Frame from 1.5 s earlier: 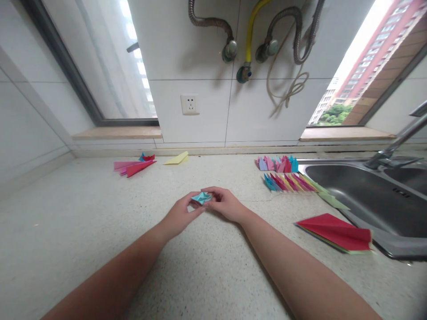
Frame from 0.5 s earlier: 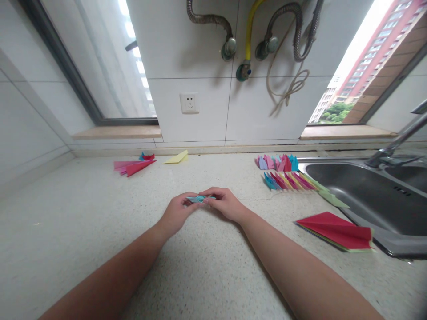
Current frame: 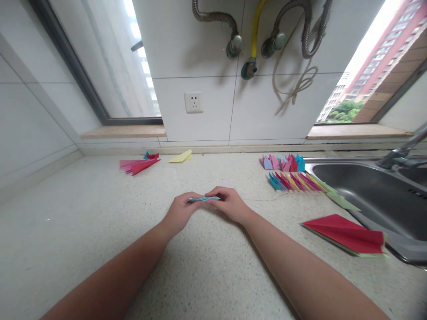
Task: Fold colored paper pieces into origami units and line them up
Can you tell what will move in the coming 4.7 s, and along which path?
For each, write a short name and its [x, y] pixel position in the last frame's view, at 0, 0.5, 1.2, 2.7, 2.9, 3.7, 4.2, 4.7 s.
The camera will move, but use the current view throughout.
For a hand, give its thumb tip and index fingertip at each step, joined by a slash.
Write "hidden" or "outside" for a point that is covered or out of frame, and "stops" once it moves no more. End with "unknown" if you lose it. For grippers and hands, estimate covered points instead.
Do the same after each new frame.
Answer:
left hand: [205, 202]/[207, 200] [203, 199]/[208, 198] [204, 197]/[209, 194] [202, 195]/[206, 190] [204, 196]/[205, 194] [205, 196]/[203, 196] [204, 198]/[203, 196] [205, 200]/[200, 195]

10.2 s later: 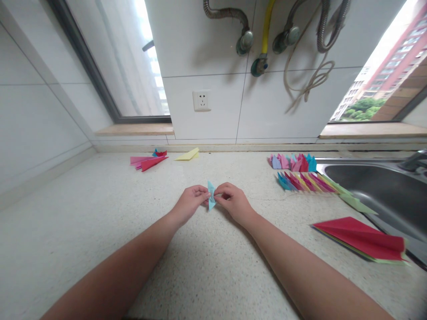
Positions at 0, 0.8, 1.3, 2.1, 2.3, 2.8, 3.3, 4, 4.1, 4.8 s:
light blue folded paper unit: [211, 196] [211, 193] [212, 197] [213, 189] [212, 192] [221, 197] [396, 193] [367, 211] [366, 210] [362, 207]
left hand: [212, 194]/[210, 194] [210, 191]/[209, 190] [211, 194]/[214, 193] [204, 190]/[204, 188] [203, 190]/[205, 190] [206, 196]/[206, 182] [209, 201]/[212, 202] stops
right hand: [215, 197]/[213, 196] [215, 197]/[215, 195] [220, 188]/[220, 190] [224, 192]/[224, 191] [225, 193]/[224, 193] [240, 201]/[237, 203] [422, 214]/[420, 220] [390, 227]/[393, 233] [390, 225]/[392, 231] [383, 223]/[386, 225]

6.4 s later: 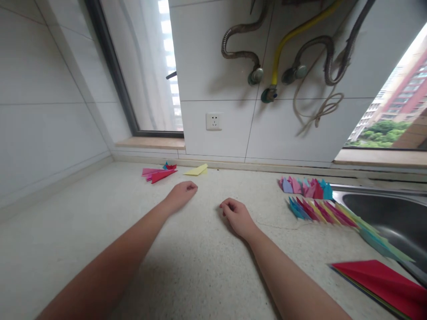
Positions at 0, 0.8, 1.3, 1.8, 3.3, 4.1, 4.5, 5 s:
red folded paper plane: [161, 176] [187, 188] [213, 200] [222, 206] [217, 224] [222, 228] [223, 236] [227, 233]
right hand: [224, 206]/[221, 210] [224, 207]/[222, 212] [228, 202]/[225, 202] [225, 207]/[223, 203] [223, 211]/[222, 208] [222, 212]/[224, 209] [223, 213]/[222, 213] [229, 209]/[227, 209]

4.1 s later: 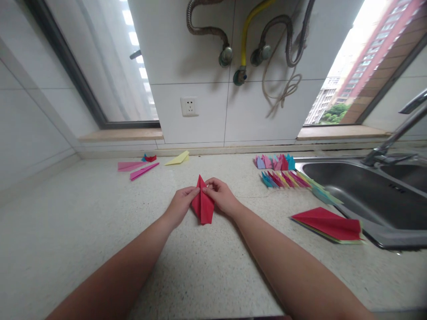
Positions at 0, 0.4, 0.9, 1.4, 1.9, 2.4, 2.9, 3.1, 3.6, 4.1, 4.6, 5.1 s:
red folded paper plane: [203, 203] [204, 209] [208, 207] [209, 204] [209, 204] [206, 204] [204, 202] [204, 201] [208, 196] [203, 189] [203, 190] [199, 190]
left hand: [200, 190]/[205, 190] [204, 194]/[207, 193] [210, 203]/[212, 196] [209, 202]/[214, 199] [210, 203]/[213, 201] [207, 201]/[211, 201] [206, 201]/[210, 201] [206, 201]/[210, 200] [206, 201]/[210, 200] [203, 196]/[206, 191] [200, 195]/[202, 191] [202, 197]/[203, 191]
right hand: [202, 189]/[204, 187] [203, 189]/[203, 191] [209, 186]/[207, 187] [211, 184]/[210, 183] [210, 185]/[210, 183] [214, 184]/[212, 181] [215, 183]/[215, 183] [216, 182]/[216, 181] [219, 178]/[219, 176] [211, 184]/[212, 187] [213, 184]/[213, 188] [210, 186]/[211, 190]

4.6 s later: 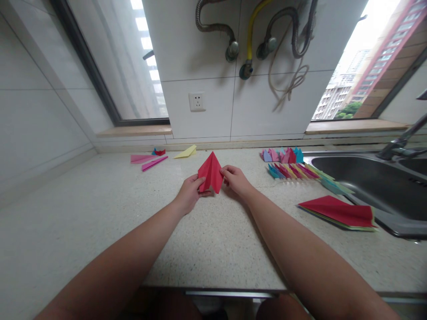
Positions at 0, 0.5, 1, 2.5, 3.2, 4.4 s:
left hand: [207, 178]/[210, 176] [210, 180]/[210, 177] [208, 181]/[210, 176] [204, 177]/[209, 172] [207, 179]/[210, 174] [200, 172]/[198, 170]
right hand: [220, 170]/[220, 174] [217, 171]/[218, 175] [218, 168]/[215, 172] [213, 176]/[209, 174] [212, 176]/[211, 179] [221, 171]/[220, 171]

